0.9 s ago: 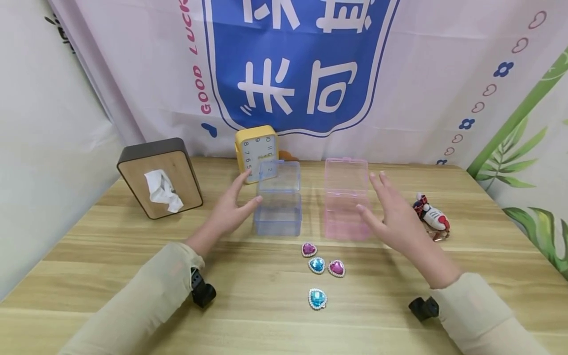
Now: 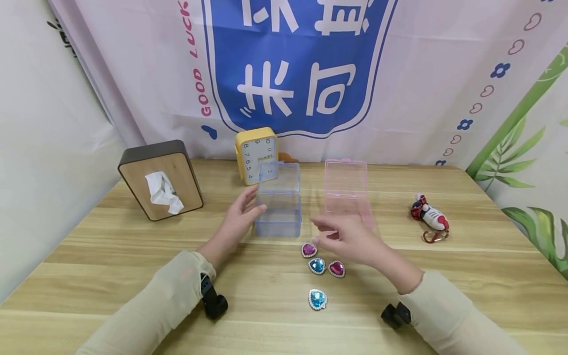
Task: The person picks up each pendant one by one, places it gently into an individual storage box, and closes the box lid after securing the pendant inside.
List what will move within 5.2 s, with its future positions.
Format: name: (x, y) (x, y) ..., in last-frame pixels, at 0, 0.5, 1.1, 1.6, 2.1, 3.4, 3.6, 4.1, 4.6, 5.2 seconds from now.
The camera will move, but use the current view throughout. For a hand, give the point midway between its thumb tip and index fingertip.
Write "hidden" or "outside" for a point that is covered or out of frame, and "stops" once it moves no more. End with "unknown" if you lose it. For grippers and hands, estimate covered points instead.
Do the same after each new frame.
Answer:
magenta heart pendant: (309, 250) (309, 250) (309, 250) (309, 250) (310, 249) (292, 213) (288, 210) (280, 211) (279, 213) (272, 223)
right hand: (304, 229) (299, 242) (297, 248) (296, 250) (302, 243) (289, 209) (285, 207) (277, 206) stops

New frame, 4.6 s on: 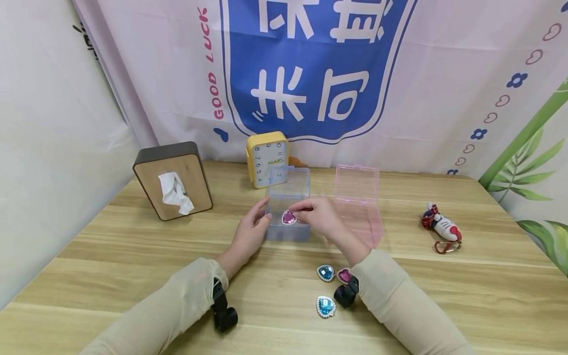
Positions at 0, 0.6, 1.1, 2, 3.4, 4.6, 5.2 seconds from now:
magenta heart pendant: (289, 217) (279, 225) stops
right hand: (284, 212) (285, 211) (287, 211) (304, 230) (316, 269) (318, 271) (313, 262)

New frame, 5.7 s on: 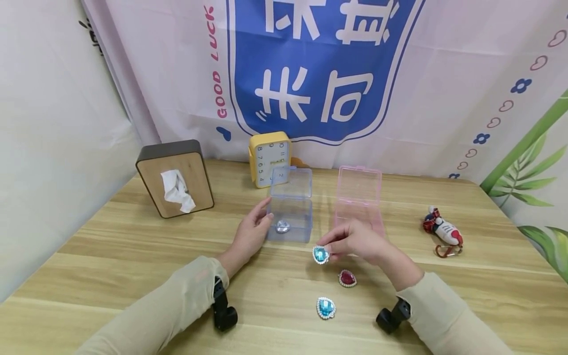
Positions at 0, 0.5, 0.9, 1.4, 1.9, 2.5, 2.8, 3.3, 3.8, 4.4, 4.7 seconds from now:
blue heart pendant: (320, 254) (311, 235) (305, 220) (298, 217) (297, 216) (296, 231) stops
left hand: (264, 205) (264, 205) (264, 205) (264, 205) (264, 205) (265, 205) (263, 201) (280, 191) (312, 199) (338, 211) (338, 209)
right hand: (313, 249) (307, 231) (302, 218) (296, 213) (294, 212) (295, 212) (297, 212) (311, 229) (329, 261) (321, 293) (316, 297)

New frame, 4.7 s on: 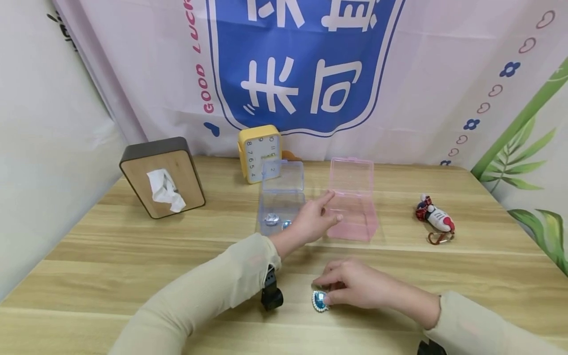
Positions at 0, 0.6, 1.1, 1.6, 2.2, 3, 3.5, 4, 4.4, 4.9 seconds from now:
blue heart pendant: (320, 301) (320, 300) (318, 300) (316, 300) (314, 299) (324, 295) (337, 272) (347, 244) (354, 222) (354, 207)
right hand: (310, 293) (311, 295) (311, 295) (307, 297) (308, 300) (316, 291) (328, 265) (341, 237) (349, 218) (350, 201)

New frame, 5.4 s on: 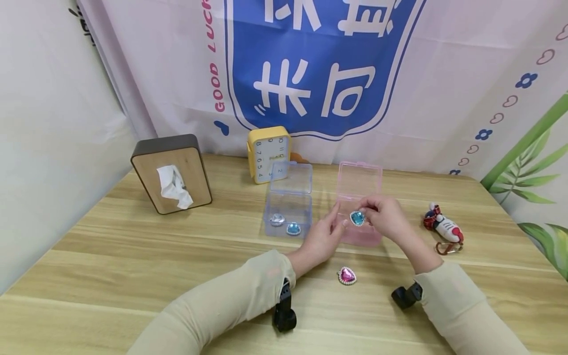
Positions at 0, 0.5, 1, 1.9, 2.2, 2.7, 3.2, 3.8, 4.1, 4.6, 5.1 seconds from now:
blue heart pendant: (358, 218) (355, 222) (347, 234) stops
right hand: (352, 211) (348, 215) (349, 212) (352, 223) (347, 236) (341, 251) (337, 262) (333, 269) stops

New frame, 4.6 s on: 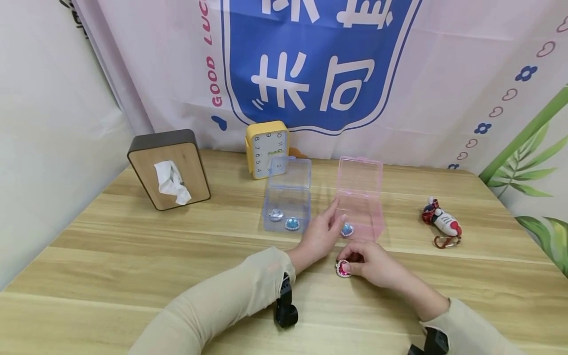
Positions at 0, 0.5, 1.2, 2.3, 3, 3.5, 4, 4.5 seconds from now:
magenta heart pendant: (343, 268) (344, 263) (346, 265) (353, 250) (358, 230) (362, 216) stops
right hand: (332, 264) (333, 261) (336, 261) (344, 242) (352, 223) (356, 209) (355, 202) (352, 206)

